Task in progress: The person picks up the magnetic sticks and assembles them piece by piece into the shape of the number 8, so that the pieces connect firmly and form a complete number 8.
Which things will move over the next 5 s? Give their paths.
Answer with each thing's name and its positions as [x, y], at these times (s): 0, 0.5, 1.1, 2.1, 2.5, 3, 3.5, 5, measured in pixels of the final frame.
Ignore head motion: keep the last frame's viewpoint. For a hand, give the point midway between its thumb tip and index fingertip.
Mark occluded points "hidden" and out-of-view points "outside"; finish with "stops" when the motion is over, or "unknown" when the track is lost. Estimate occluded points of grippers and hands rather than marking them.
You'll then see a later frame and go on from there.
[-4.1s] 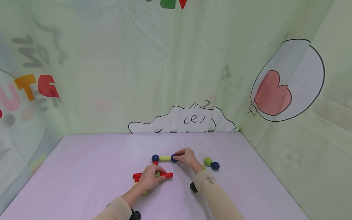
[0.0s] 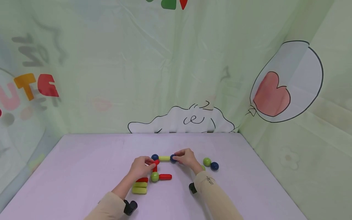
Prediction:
red magnetic stick: [155, 163] [166, 165] [172, 167] [175, 168] stops
left hand: [163, 164] [174, 163] [180, 166] [182, 166] [174, 168] [167, 176] stops
right hand: [182, 156] [182, 156] [182, 156] [182, 156] [182, 156] [182, 156] [182, 155] [194, 153]

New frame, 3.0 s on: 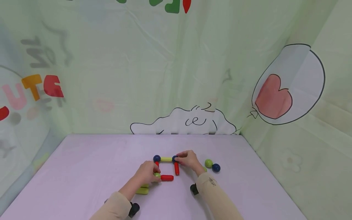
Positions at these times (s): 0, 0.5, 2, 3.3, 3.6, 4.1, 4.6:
green magnetic ball: [205, 169] [205, 169] [205, 169] [202, 173] [198, 175] [187, 177] [179, 177]
right hand: [184, 157] [184, 156] [196, 154] [211, 171] [207, 174] [197, 176] [188, 175]

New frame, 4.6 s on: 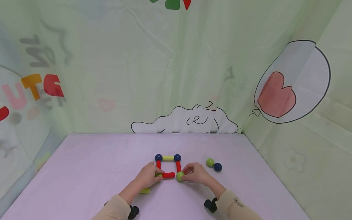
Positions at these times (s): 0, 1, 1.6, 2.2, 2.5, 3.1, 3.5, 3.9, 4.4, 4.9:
magnetic stick and ball assembly: [168, 158] [168, 159] [168, 158] [168, 156] [168, 155] [168, 154] [168, 152] stops
red magnetic stick: [179, 167] [178, 166] [178, 166] [178, 163] [178, 162] [178, 161] [178, 159] stops
green magnetic ball: [180, 177] [180, 176] [180, 175] [179, 173] [179, 171] [179, 170] [178, 168] stops
red magnetic stick: hidden hidden hidden hidden hidden [145, 180] [147, 179] [146, 180] [147, 172] [151, 173]
left hand: [172, 176] [172, 177] [173, 176] [172, 172] [171, 170] [160, 170] [155, 178] [153, 179] [156, 172] [160, 172]
right hand: [190, 175] [188, 167] [188, 164] [188, 169] [188, 169] [187, 168] [187, 166] stops

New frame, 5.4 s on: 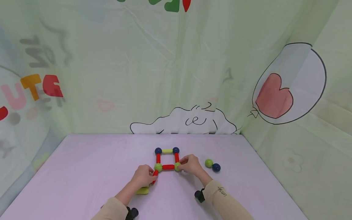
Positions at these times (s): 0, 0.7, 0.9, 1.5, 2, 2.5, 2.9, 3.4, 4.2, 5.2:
blue magnetic ball: [216, 167] [216, 167] [216, 167] [216, 167] [216, 167] [216, 167] [216, 167] [216, 167] [216, 170] [190, 182]
left hand: [164, 175] [166, 174] [166, 175] [166, 175] [166, 168] stops
right hand: [186, 165] [186, 165] [186, 165] [186, 165] [188, 164] [200, 161] [214, 158] [224, 160] [224, 168] [198, 180]

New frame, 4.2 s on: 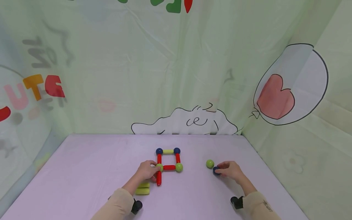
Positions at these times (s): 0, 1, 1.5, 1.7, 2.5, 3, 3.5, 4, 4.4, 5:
blue magnetic ball: [217, 170] [191, 182] [177, 186] [173, 189] [160, 190] stops
right hand: [225, 169] [199, 180] [185, 184] [180, 186] [168, 188] [168, 187] [171, 182] [179, 174] [185, 168] [187, 165]

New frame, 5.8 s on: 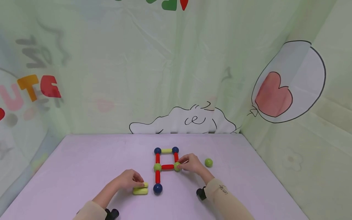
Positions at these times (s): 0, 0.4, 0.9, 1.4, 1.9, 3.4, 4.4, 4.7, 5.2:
yellow magnetic stick: [142, 185] [142, 182] [152, 174] [169, 174] [176, 178] stops
left hand: [152, 184] [150, 181] [161, 173] [178, 173] [184, 176] [180, 173] [154, 188] [151, 192] [149, 193]

